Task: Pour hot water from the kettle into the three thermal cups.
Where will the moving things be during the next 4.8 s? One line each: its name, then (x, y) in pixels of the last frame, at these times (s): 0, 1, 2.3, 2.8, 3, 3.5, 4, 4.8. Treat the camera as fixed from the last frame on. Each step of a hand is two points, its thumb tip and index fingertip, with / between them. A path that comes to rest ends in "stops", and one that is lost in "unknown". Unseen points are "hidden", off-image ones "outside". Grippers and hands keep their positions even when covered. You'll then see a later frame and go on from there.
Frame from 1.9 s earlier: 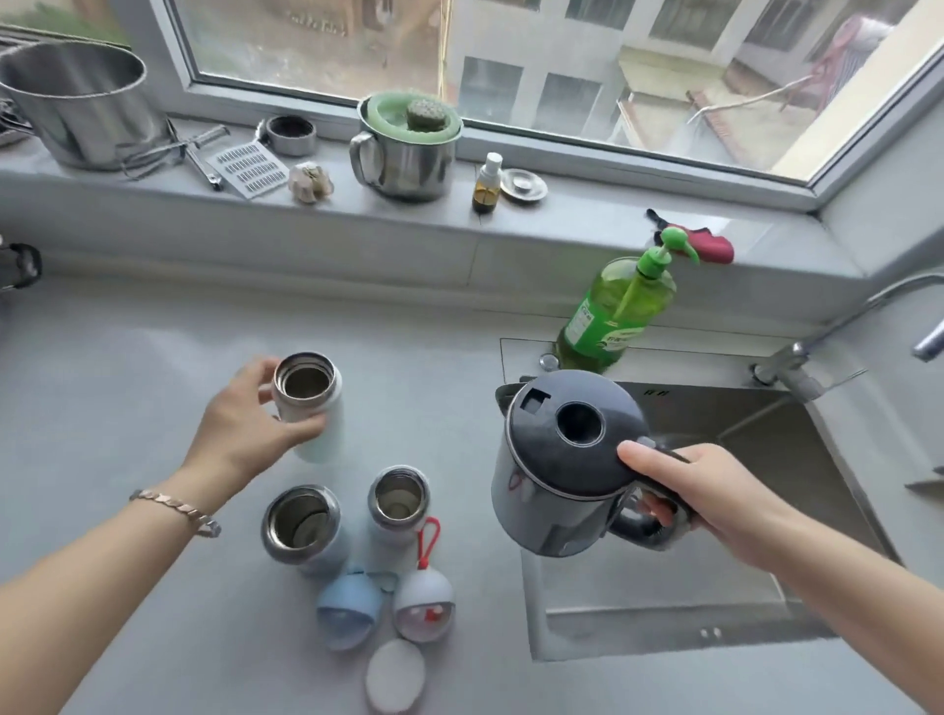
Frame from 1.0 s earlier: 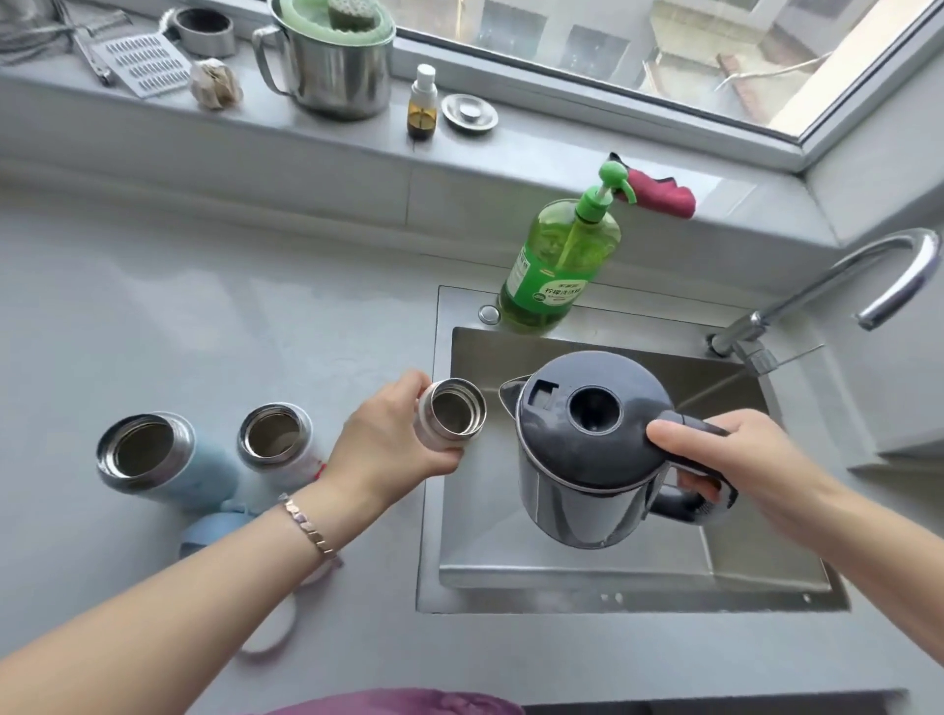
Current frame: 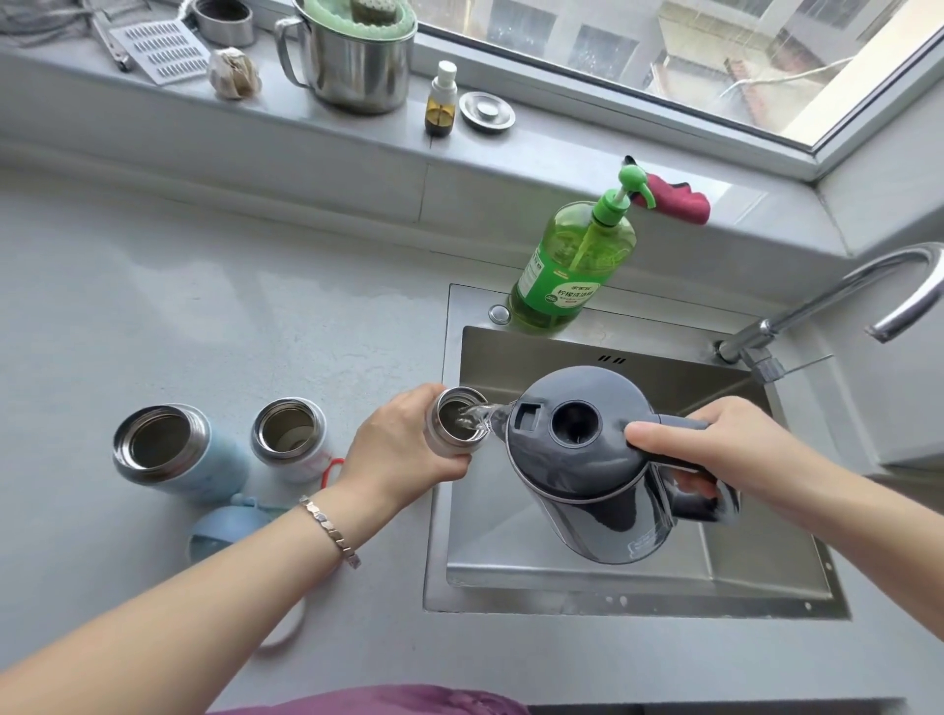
black electric kettle: (593, 463) (590, 457) (591, 461) (591, 461) (589, 461) (590, 460) (564, 445) (477, 423)
tall white thermal cup: (457, 422) (451, 426) (449, 429) (446, 427) (446, 428) (446, 426) (441, 413) (193, 302)
left hand: (470, 457)/(456, 403) (464, 459)/(450, 418) (463, 461)/(446, 425) (460, 458)/(444, 423) (457, 458)/(442, 424) (459, 453)/(440, 423) (466, 440)/(446, 405) (217, 298)/(191, 283)
right hand: (614, 438)/(696, 477) (607, 421)/(695, 468) (599, 424)/(692, 476) (596, 421)/(680, 471) (593, 419)/(682, 470) (594, 415)/(680, 468) (596, 418)/(678, 461) (518, 411)/(555, 453)

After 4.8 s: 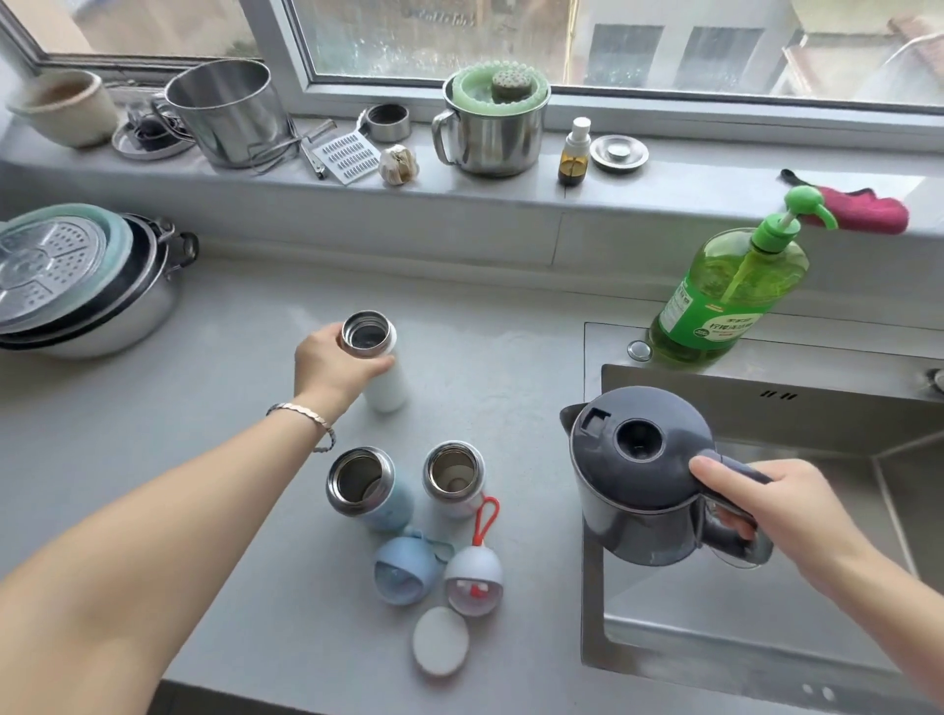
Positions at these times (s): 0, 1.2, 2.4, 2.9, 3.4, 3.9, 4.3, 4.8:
black electric kettle: (643, 475) (638, 529) (678, 517) (685, 519) (685, 517) (690, 511) (691, 509) (683, 505)
short white patterned thermal cup: (454, 479) (473, 482) (526, 491) stops
left hand: (395, 355)/(375, 344) (503, 504)/(454, 452) (558, 521)/(522, 457) stops
right hand: (689, 464)/(741, 514) (673, 511)/(752, 555) (656, 464)/(764, 512) (659, 470)/(764, 513) (660, 476)/(774, 512) (659, 463)/(787, 503) (656, 459)/(781, 501) (649, 453)/(768, 494)

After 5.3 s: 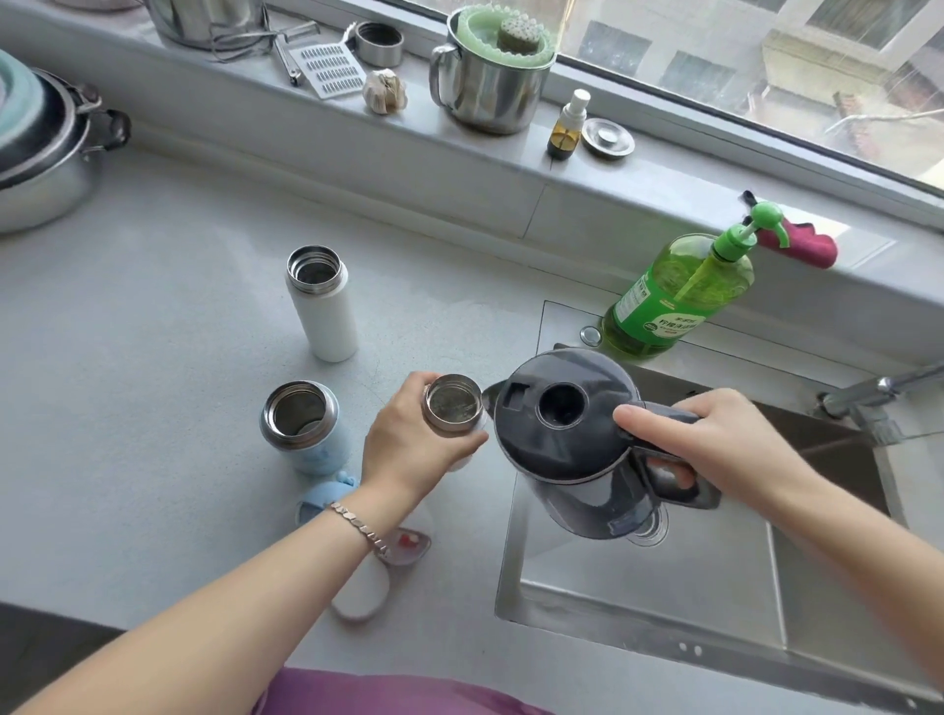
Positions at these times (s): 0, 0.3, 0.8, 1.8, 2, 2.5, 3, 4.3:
black electric kettle: (578, 439) (560, 443) (561, 473) (651, 488) (669, 486) (684, 481) (690, 481) (705, 466)
short white patterned thermal cup: (453, 410) (402, 360) (386, 369) stops
light blue thermal cup: (305, 426) (305, 426) (305, 426) (492, 453) (505, 456) (513, 456) (515, 457) (524, 459)
left hand: (491, 432)/(450, 386) (434, 373)/(387, 346) (428, 393)/(363, 309) (518, 489)/(480, 425) (528, 491)/(497, 426) (532, 491)/(506, 428) (534, 493)/(511, 431) (542, 495)/(519, 431)
right hand: (610, 417)/(679, 469) (601, 423)/(657, 479) (596, 460)/(653, 515) (662, 439)/(779, 513) (648, 431)/(742, 486) (640, 418)/(741, 463) (637, 421)/(738, 449) (629, 407)/(750, 421)

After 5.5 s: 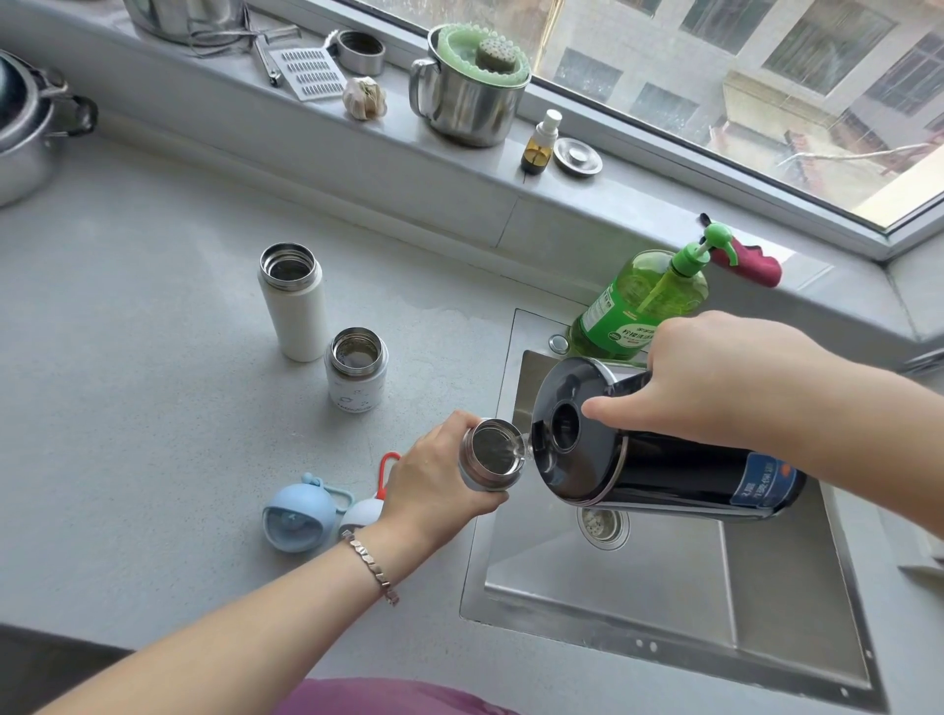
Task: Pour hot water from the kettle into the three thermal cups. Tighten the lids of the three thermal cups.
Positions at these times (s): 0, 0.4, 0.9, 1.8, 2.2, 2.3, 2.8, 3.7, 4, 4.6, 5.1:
black electric kettle: (655, 450) (652, 448) (627, 447) (541, 425) (496, 271) (446, 190) (164, 149) stops
light blue thermal cup: (491, 456) (492, 457) (476, 446) (285, 410) stops
white domed lid with red loop: (363, 517) (363, 517) (363, 517) (363, 517) (363, 517) (363, 517) (363, 517) (363, 517) (363, 517) (446, 411) (491, 380)
left hand: (511, 492)/(486, 433) (511, 495)/(487, 436) (500, 485)/(471, 429) (311, 431)/(268, 381) (283, 405)/(270, 368) (223, 373)/(215, 370) (18, 252)/(26, 255) (155, 351)/(143, 348) (234, 500)/(235, 492) (308, 392)/(280, 331) (360, 382)/(365, 339)
right hand: (579, 395)/(678, 399) (574, 393)/(674, 394) (583, 395)/(686, 420) (580, 395)/(606, 462) (527, 227)/(532, 299) (472, 126)/(473, 210) (153, 91)/(135, 133) (208, 335)/(203, 333) (369, 516)/(407, 475) (428, 411)/(458, 382) (480, 376)/(507, 357)

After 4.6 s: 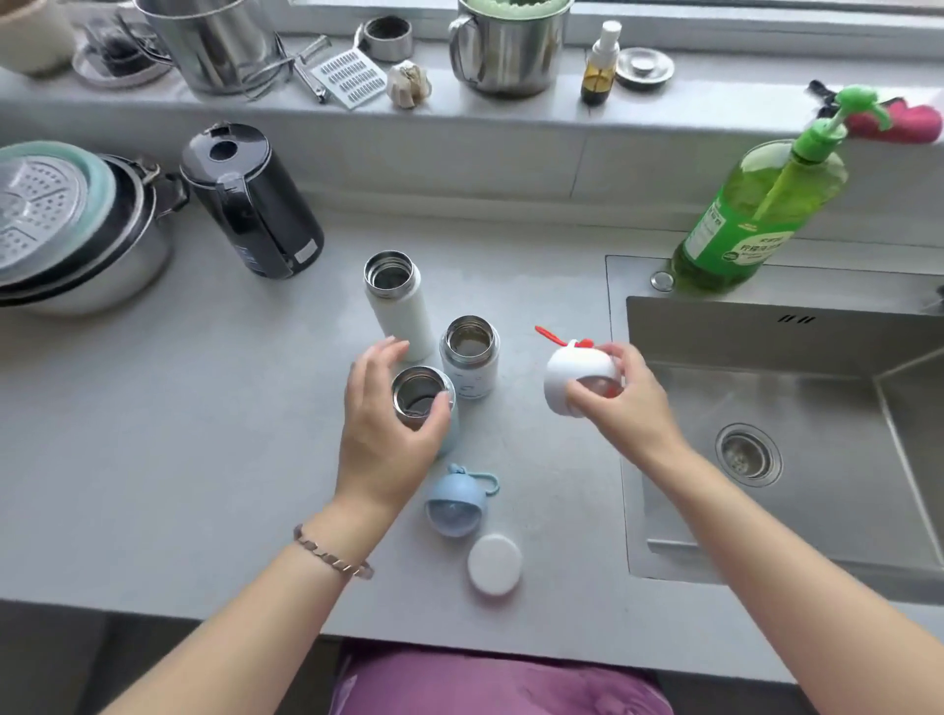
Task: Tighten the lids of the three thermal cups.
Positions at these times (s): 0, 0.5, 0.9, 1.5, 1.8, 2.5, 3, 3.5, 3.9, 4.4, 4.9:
short white patterned thermal cup: (470, 355) (479, 357) (568, 425) (541, 444) (535, 448) (535, 449) (582, 430) (592, 442) (581, 431) (593, 410) (582, 423)
white domed lid with red loop: (581, 380) (618, 339) (699, 418) (577, 420) (565, 424) (561, 422) (632, 396) (663, 437) (636, 402) (671, 386) (657, 401)
left hand: (446, 391)/(406, 339) (480, 369)/(472, 327) (565, 453)/(559, 390) (573, 476)/(556, 416) (569, 474)/(554, 422) (570, 481)/(560, 413) (617, 472)/(605, 387) (609, 489)/(609, 397) (618, 472)/(581, 396) (619, 464)/(588, 355) (624, 472)/(601, 386)
right hand: (563, 384)/(582, 348) (605, 336)/(627, 310) (684, 424)/(709, 379) (575, 444)/(553, 380) (562, 452)/(543, 385) (544, 463)/(548, 391) (610, 442)/(612, 356) (613, 393)/(610, 370) (585, 385)/(621, 356) (612, 390)/(642, 343) (611, 443)/(621, 352)

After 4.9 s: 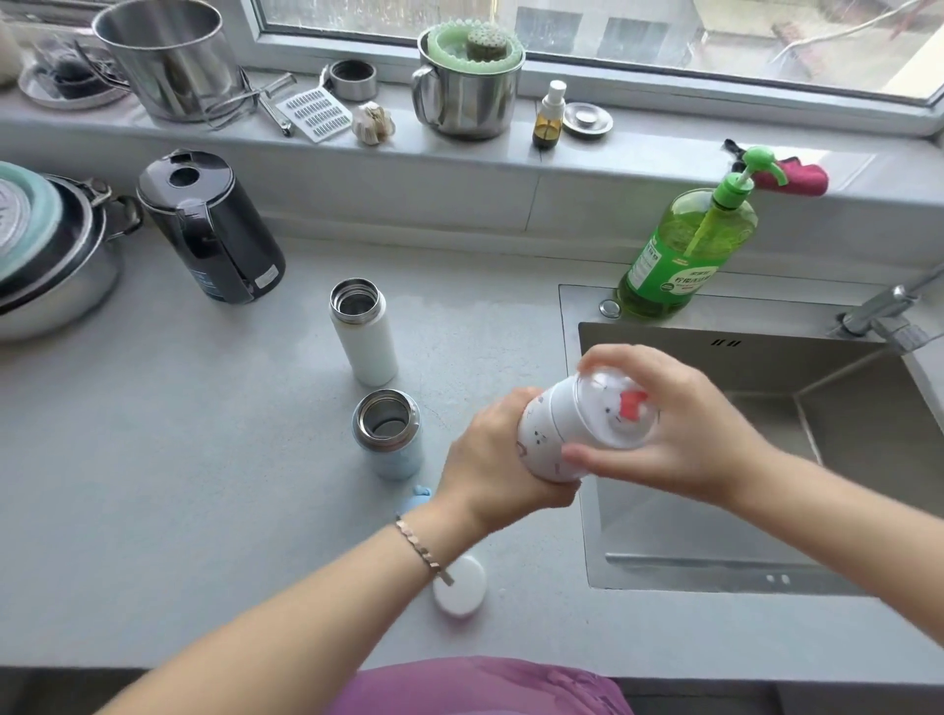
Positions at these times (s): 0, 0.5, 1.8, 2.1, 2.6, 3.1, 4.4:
short white patterned thermal cup: (541, 438) (531, 479) (437, 383) stops
light blue thermal cup: (389, 432) (389, 432) (389, 432) (387, 426) (391, 425) (417, 449) (474, 507)
white domed lid with red loop: (605, 413) (602, 444) (458, 349) stops
blue domed lid with loop: (417, 503) (417, 503) (417, 503) (412, 519) (504, 474) (458, 409) (492, 494)
left hand: (580, 482)/(557, 403) (564, 534)/(575, 446) (396, 468)/(358, 391) (406, 463)/(384, 387) (417, 461)/(391, 401) (450, 499)/(427, 422) (500, 552)/(496, 458)
right hand: (567, 453)/(573, 370) (574, 500)/(545, 407) (448, 399)/(473, 333) (389, 515)/(436, 492) (514, 463)/(502, 448) (440, 440)/(462, 356) (491, 545)/(465, 458)

